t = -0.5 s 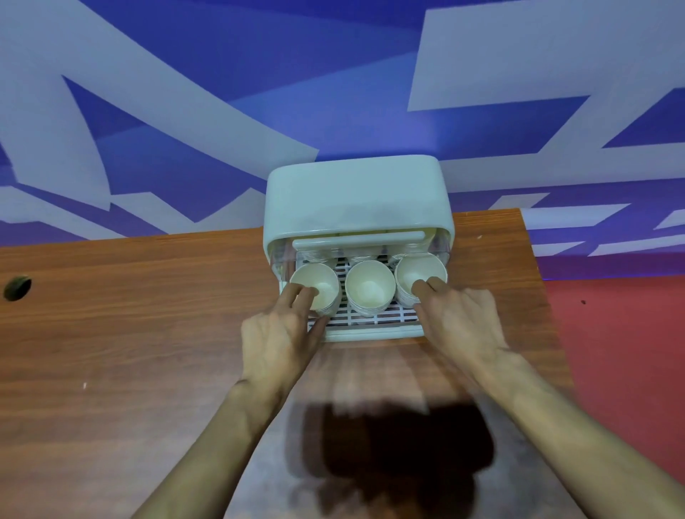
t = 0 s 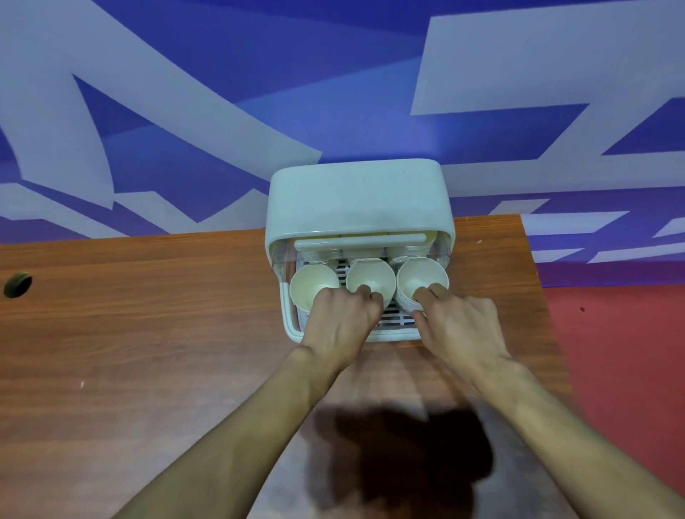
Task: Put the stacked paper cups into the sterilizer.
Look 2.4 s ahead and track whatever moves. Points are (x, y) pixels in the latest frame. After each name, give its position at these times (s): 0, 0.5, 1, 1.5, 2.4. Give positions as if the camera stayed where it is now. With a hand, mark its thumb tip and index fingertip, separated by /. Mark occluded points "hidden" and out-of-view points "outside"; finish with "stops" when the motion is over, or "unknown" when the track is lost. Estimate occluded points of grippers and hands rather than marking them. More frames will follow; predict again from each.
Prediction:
clear sterilizer lid with white handle: (361, 245) (361, 245) (359, 249) (361, 279) (359, 325)
stack of white paper cups: (422, 282) (413, 298) stops
left hand: (323, 345)/(349, 327) (338, 254)/(337, 234) (322, 242)/(319, 241) (323, 275)/(321, 270) (329, 338)/(321, 334)
right hand: (427, 321)/(432, 316) (425, 246)/(418, 238) (418, 246)/(402, 248) (416, 281)/(414, 290) (394, 359)/(405, 350)

